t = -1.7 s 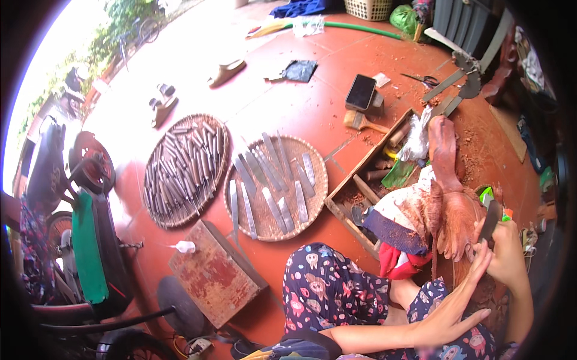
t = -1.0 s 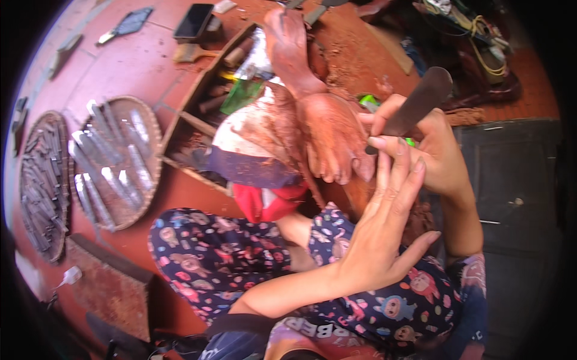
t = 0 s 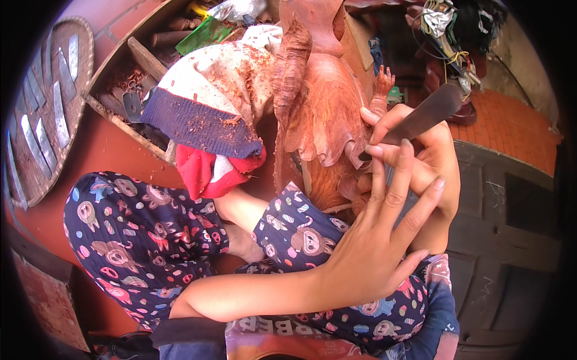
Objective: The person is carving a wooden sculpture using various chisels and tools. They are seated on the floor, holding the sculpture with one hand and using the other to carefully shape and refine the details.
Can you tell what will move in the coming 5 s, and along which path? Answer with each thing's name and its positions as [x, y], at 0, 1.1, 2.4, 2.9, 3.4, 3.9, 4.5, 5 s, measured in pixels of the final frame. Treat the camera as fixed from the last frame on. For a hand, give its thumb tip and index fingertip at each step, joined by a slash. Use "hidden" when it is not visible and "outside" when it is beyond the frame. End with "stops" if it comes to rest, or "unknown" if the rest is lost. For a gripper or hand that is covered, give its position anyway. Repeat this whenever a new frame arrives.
round-ended steel scraper blade: [415, 121] [418, 127] [423, 105] [415, 111] [415, 117] [415, 121] [416, 119] [427, 100]
left hand: [420, 242]/[443, 172] [416, 242]/[419, 153] [421, 235]/[418, 142] [415, 236]/[416, 148] [408, 238]/[417, 155] [405, 232]/[416, 149] [405, 228]/[416, 142] [438, 246]/[462, 183]
right hand: [376, 137]/[380, 129] [377, 140]/[379, 133] [378, 137]/[381, 125] [374, 138]/[377, 124] [374, 139]/[377, 127] [373, 135]/[375, 125] [373, 136]/[375, 125] [388, 126]/[393, 118]

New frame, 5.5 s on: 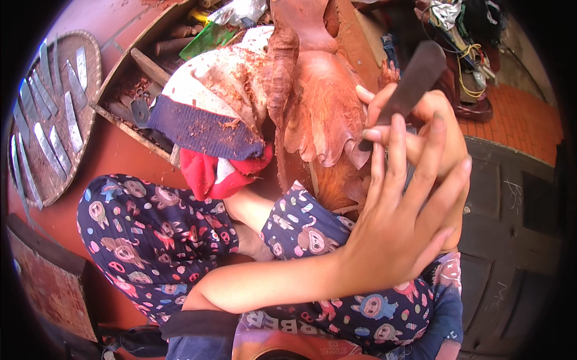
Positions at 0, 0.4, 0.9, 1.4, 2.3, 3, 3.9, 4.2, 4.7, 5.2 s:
round-ended steel scraper blade: [405, 94] [411, 78] [418, 84] [406, 78] [435, 90] [405, 92] [409, 73] [406, 58] [405, 66] [402, 70]
left hand: [442, 217]/[461, 151] [444, 208]/[465, 145] [434, 211]/[457, 146] [428, 207]/[445, 133] [415, 267]/[444, 197] [410, 239]/[447, 162] [421, 208]/[430, 109] [423, 203]/[427, 102] [419, 200]/[424, 95] unknown
right hand: [370, 123]/[373, 108] [376, 123]/[377, 109] [385, 125]/[383, 113] [374, 116]/[372, 99] [398, 103]/[401, 86] [370, 120]/[367, 108] [373, 106]/[370, 92] [374, 93]/[369, 80] [373, 99]/[368, 85] [369, 93]/[361, 79]

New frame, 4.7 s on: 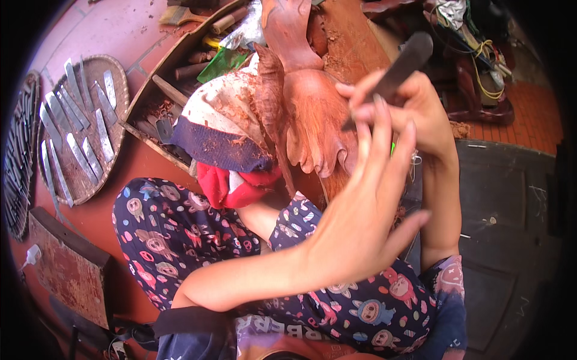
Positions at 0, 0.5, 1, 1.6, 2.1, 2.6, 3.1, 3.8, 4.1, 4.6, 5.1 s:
round-ended steel scraper blade: [389, 80] [386, 85] [387, 71] [383, 84] [394, 82] [391, 69] [382, 68] [429, 111] [392, 103] [436, 132] [420, 115]
right hand: [362, 116]/[356, 104] [356, 111]/[348, 98] [354, 109]/[347, 98] [353, 106]/[344, 98] [356, 109]/[351, 100] [351, 103]/[347, 96] [353, 92]/[347, 85] [454, 95]/[424, 94] [465, 71]/[398, 59] [456, 83]/[439, 40] [474, 90]/[435, 49]

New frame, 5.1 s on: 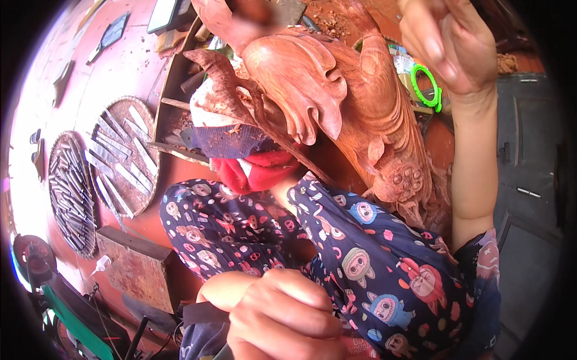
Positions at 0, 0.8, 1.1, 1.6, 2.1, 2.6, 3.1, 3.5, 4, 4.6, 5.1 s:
round-ended steel scraper blade: [380, 24] [333, 11] [329, 12] [320, 6] [165, 73] [112, 123] hidden hidden hidden [128, 201] [128, 201]
wide angle-tipped steel scraper blade: [138, 119] [138, 119] [138, 119] [138, 119] [138, 119] [138, 119] [138, 119] [126, 108] [108, 90] outside [337, 9]
left hand: outside [452, 130]/[443, 35] [443, 106]/outside [440, 122]/[369, 9] [434, 92]/outside [109, 151]/[110, 146] [130, 173]/[123, 178] [143, 116]/[140, 119] [113, 97]/[111, 102] [458, 219]/[478, 157] [442, 72]/outside

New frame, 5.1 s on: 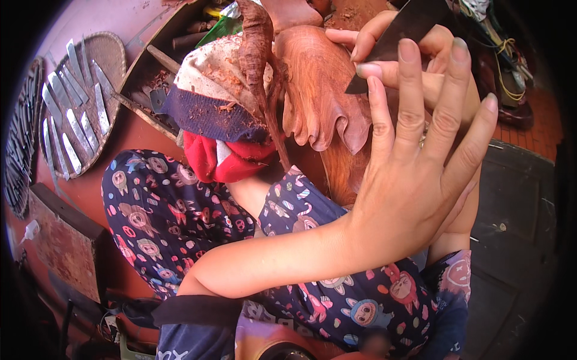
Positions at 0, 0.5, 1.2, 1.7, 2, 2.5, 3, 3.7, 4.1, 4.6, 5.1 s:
wide angle-tipped steel scraper blade: [395, 40] [391, 48] [352, 52] [345, 65] [343, 52] [359, 53] [380, 45] [357, 30] [395, 48] [395, 47] [385, 29]
left hand: [464, 134]/[480, 66] [411, 107]/[398, 40] [449, 151]/[443, 45] [449, 158]/[445, 50] [449, 150]/[447, 46] [458, 149]/[445, 33] [449, 151]/[445, 42] [452, 139]/[441, 36] [449, 156]/[446, 60] [444, 151]/[446, 62] [440, 143]/[444, 54]
right hand: [397, 49]/[399, 31] [398, 68]/[396, 46] [395, 67]/[390, 49] [400, 77]/[390, 59] [392, 64]/[379, 48] [384, 51]/[368, 39] [380, 53]/[358, 43] [379, 56]/[358, 47] [374, 60]/[364, 53] [376, 63]/[366, 54] [371, 52]/[359, 43]

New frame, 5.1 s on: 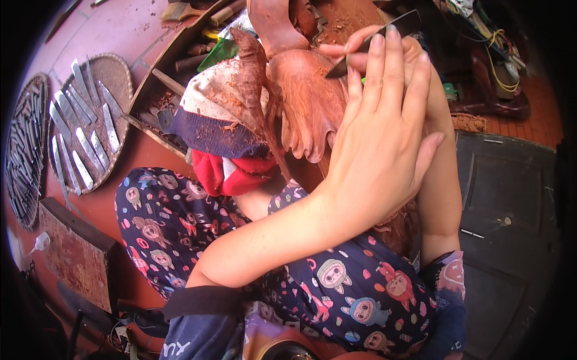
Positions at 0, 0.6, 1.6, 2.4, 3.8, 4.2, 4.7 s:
wide angle-tipped steel scraper blade: [370, 45] [363, 43] [457, 73] [191, 92] hidden [129, 71] [129, 71]
long narrow steel scraper blade: [81, 83] [81, 83] [81, 83] [81, 83] hidden [75, 50] [455, 168]
left hand: [428, 147]/[424, 63] [427, 156]/[426, 65] [294, 159]/[278, 102] [184, 160]/[178, 152] [99, 91]/[92, 93] [83, 72]/[85, 74] [335, 224]/[324, 186]
right hand: [357, 69]/[346, 61] [345, 69]/[338, 59] [448, 75]/[421, 59] [372, 199]/[363, 169] [377, 192]/[365, 177] [447, 166]/[434, 131] [453, 158]/[413, 158]

